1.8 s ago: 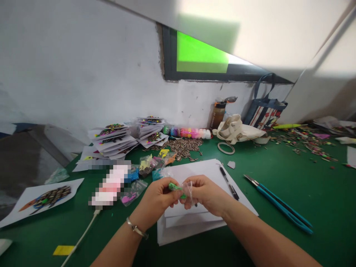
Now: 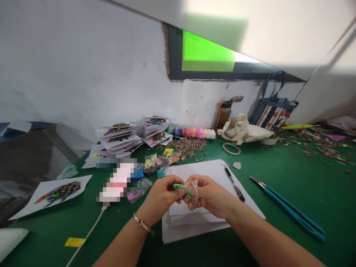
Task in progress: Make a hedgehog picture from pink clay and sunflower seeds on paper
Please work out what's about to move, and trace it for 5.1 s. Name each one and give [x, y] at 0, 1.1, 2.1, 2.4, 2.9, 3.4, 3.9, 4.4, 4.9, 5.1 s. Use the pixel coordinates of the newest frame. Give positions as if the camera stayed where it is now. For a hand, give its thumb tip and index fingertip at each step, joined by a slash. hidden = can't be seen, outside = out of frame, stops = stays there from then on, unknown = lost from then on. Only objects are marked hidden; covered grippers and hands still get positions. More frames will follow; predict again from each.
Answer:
plastic bag of green clay: [185, 190] [187, 188] [185, 191] [185, 189] [184, 185] [179, 178] [180, 179] [177, 176] stops
left hand: [189, 190]/[186, 188] [187, 188]/[186, 185] [185, 193]/[188, 185] [183, 190]/[186, 183] [183, 187]/[183, 182] [181, 180]/[178, 177] [183, 181]/[180, 178] [180, 177]/[176, 177] stops
right hand: [188, 191]/[188, 189] [191, 189]/[190, 186] [193, 199]/[190, 185] [192, 193]/[190, 185] [191, 186]/[190, 180] [199, 180]/[196, 177] [193, 177]/[194, 182] [198, 172]/[195, 173] stops

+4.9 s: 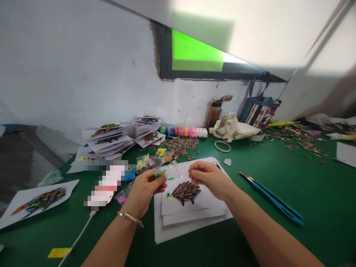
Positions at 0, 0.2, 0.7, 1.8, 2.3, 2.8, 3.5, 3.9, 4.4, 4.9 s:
plastic bag of green clay: [166, 174] [166, 174] [166, 173] [166, 172] [166, 172] [166, 172] [166, 172] [166, 172] [164, 171] [152, 165]
small green clay ball: [189, 173] hidden hidden hidden hidden hidden hidden hidden [187, 187] [187, 187]
left hand: [169, 175]/[166, 176] [169, 175]/[166, 176] [169, 175]/[166, 175] [169, 174]/[166, 176] [169, 174]/[166, 176] [168, 175]/[165, 175] [168, 173]/[166, 176] [169, 174]/[166, 176] [166, 172]/[164, 176] [152, 167]/[144, 158]
right hand: [190, 172]/[190, 173] [189, 173]/[188, 174] [190, 173]/[188, 175] [190, 180]/[186, 184] [190, 184]/[184, 185] [191, 181]/[183, 183] [190, 184]/[183, 186] [192, 183]/[185, 186] [186, 177]/[184, 178] [165, 165]/[167, 167]

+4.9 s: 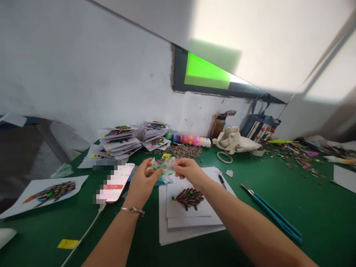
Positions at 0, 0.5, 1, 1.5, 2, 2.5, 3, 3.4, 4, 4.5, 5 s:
plastic bag of yellow clay: [166, 156] [166, 156] [166, 158] [170, 148] [177, 178] [181, 176] [183, 179] [182, 181] [182, 184] [184, 186] [182, 187]
left hand: [162, 169]/[155, 160] [160, 181]/[161, 179] [159, 181]/[160, 177] [161, 174]/[162, 170] [178, 179]/[176, 177] [181, 180]/[180, 182] [184, 182]/[183, 189] [181, 183]/[175, 188] [183, 184]/[176, 191] [185, 184]/[177, 191] [184, 184]/[179, 190]
right hand: [173, 168]/[175, 171] [175, 155]/[174, 159] [168, 159]/[168, 154] [174, 151]/[172, 153] [179, 184]/[176, 185] [180, 184]/[178, 186] [184, 180]/[187, 189] [184, 185]/[183, 187] [183, 184]/[184, 187] [185, 185]/[186, 189] [186, 185]/[184, 183]

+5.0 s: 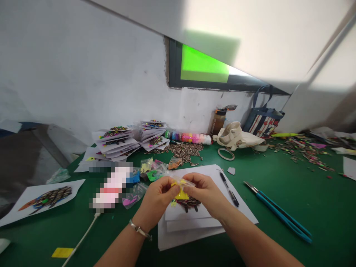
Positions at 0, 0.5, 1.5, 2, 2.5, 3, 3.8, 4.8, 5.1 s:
plastic bag of yellow clay: [180, 189] [179, 191] [181, 191] [176, 189] [178, 188] [179, 191] [178, 191] [174, 189] [171, 188]
left hand: [181, 185]/[177, 192] [181, 187]/[178, 194] [180, 190]/[175, 203] [178, 179]/[177, 176] [178, 181]/[177, 188] [180, 181]/[176, 193] [179, 180]/[176, 190] [177, 178]/[179, 186] [174, 176]/[176, 182]
right hand: [183, 187]/[182, 184] [187, 183]/[183, 186] [187, 186]/[186, 195] [185, 184]/[186, 184] [186, 185]/[189, 193] [181, 193]/[179, 195] [185, 192]/[179, 196] [186, 185]/[192, 178] [187, 186]/[188, 184]

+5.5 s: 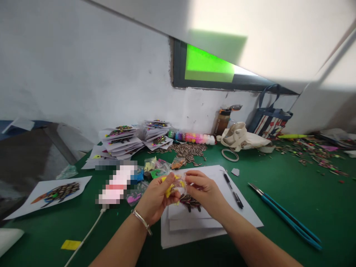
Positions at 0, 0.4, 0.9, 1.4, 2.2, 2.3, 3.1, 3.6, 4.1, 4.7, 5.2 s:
plastic bag of yellow clay: [174, 185] [175, 188] [176, 189] [175, 189] [172, 184] [172, 184] [169, 181] stops
small yellow clay ball: hidden hidden hidden hidden [197, 173] [196, 174] hidden hidden hidden [204, 193] [204, 193]
left hand: [177, 174]/[179, 180] [180, 176]/[183, 184] [182, 177]/[183, 188] [182, 178]/[184, 189] [175, 173]/[177, 181] [174, 173]/[176, 180] [173, 172]/[173, 178] stops
right hand: [187, 188]/[182, 184] [183, 193]/[176, 186] [186, 196]/[186, 193] [185, 194]/[177, 192] [197, 173]/[194, 169] [197, 173]/[193, 171] [198, 175]/[200, 179] [198, 177]/[199, 182] [207, 186]/[203, 186] [206, 191]/[201, 194] [207, 192]/[202, 197]

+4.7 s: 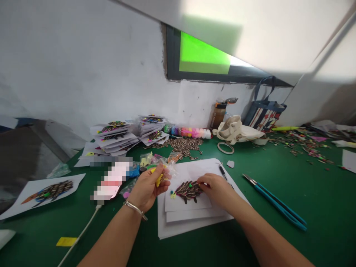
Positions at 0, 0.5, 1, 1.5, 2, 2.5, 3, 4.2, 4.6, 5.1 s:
plastic bag of yellow clay: [162, 174] [163, 174] [163, 174] [163, 175] [166, 177] [170, 181] [177, 182] [183, 191] [179, 185] [178, 188]
left hand: [166, 166]/[166, 171] [166, 165]/[166, 171] [167, 166]/[167, 171] [166, 166]/[167, 172] [169, 166]/[169, 173] [176, 169]/[176, 179] [183, 176]/[182, 182] [186, 179]/[185, 186] [180, 173]/[177, 184] [179, 172]/[176, 187]
right hand: [202, 184]/[197, 187] [202, 185]/[197, 189] [203, 186]/[200, 190] [204, 186]/[199, 188] [200, 178]/[195, 178] [181, 178]/[182, 181] [191, 178]/[190, 180] [186, 178]/[196, 186] [188, 181]/[187, 192] [188, 189]/[186, 192]

